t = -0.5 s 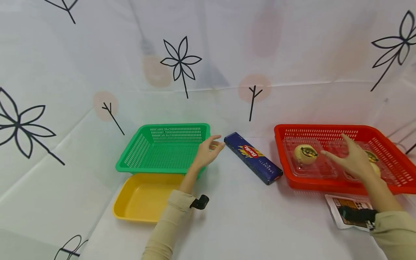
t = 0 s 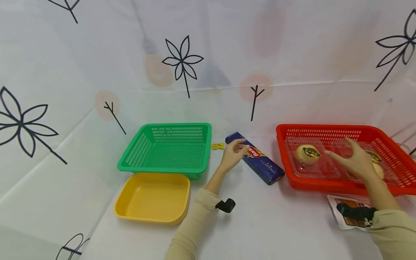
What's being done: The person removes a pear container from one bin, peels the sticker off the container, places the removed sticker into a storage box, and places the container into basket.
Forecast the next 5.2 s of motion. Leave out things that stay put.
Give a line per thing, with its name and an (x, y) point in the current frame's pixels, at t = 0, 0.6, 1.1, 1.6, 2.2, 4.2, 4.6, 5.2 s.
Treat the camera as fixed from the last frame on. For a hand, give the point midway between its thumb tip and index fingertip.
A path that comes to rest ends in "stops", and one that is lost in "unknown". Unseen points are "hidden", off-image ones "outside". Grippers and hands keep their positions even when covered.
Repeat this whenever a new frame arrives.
clear plastic container with a pear: (311, 157) (311, 157) (311, 157) (311, 157) (310, 156) (315, 147) (306, 151) (288, 160)
round black and yellow sticker: (311, 152) (311, 152) (311, 152) (311, 152) (309, 151) (318, 138) (309, 143) (289, 151)
left hand: (254, 144) (284, 151) (305, 154) (314, 148) (319, 150) (305, 148) (292, 154) (270, 164)
right hand: (346, 145) (338, 148) (334, 149) (336, 149) (336, 150) (353, 147) (347, 150) (324, 159)

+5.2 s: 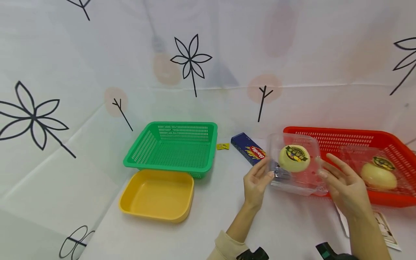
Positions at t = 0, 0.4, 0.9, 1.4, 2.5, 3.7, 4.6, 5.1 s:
clear plastic container with a pear: (296, 163) (280, 168) (268, 173) (260, 179) (252, 194) (251, 196) stops
round black and yellow sticker: (296, 154) (282, 160) (268, 166) (260, 172) (252, 187) (251, 191) stops
left hand: (277, 166) (263, 174) (250, 180) (243, 186) (237, 201) (246, 183) (256, 184) (258, 187)
right hand: (334, 164) (316, 168) (299, 176) (287, 183) (276, 197) (275, 201) stops

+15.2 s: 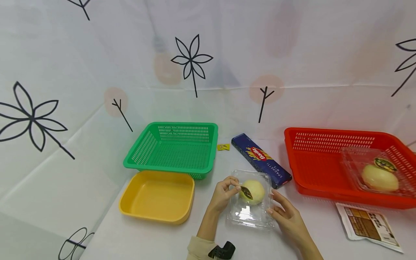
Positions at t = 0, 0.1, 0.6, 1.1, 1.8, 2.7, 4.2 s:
round black and yellow sticker: (246, 193) (246, 192) (245, 192) (237, 188) (227, 188) (168, 188) (161, 192)
left hand: (247, 190) (248, 189) (246, 189) (239, 186) (227, 186) (166, 186) (161, 190)

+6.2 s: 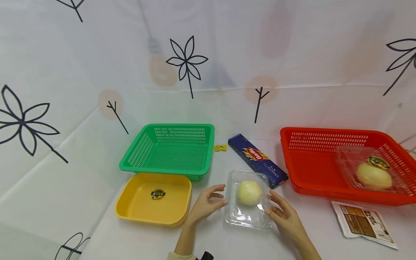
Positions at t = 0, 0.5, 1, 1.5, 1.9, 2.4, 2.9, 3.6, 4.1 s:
clear plastic container with a pear: (248, 199) (248, 199) (248, 198) (244, 185) (233, 170) (211, 149) (188, 140) (166, 137) (161, 140)
left hand: (232, 195) (236, 199) (236, 202) (231, 192) (220, 178) (199, 160) (175, 148) (154, 145) (145, 145)
right hand: (274, 202) (274, 203) (273, 205) (268, 195) (257, 179) (234, 159) (209, 150) (186, 146) (176, 148)

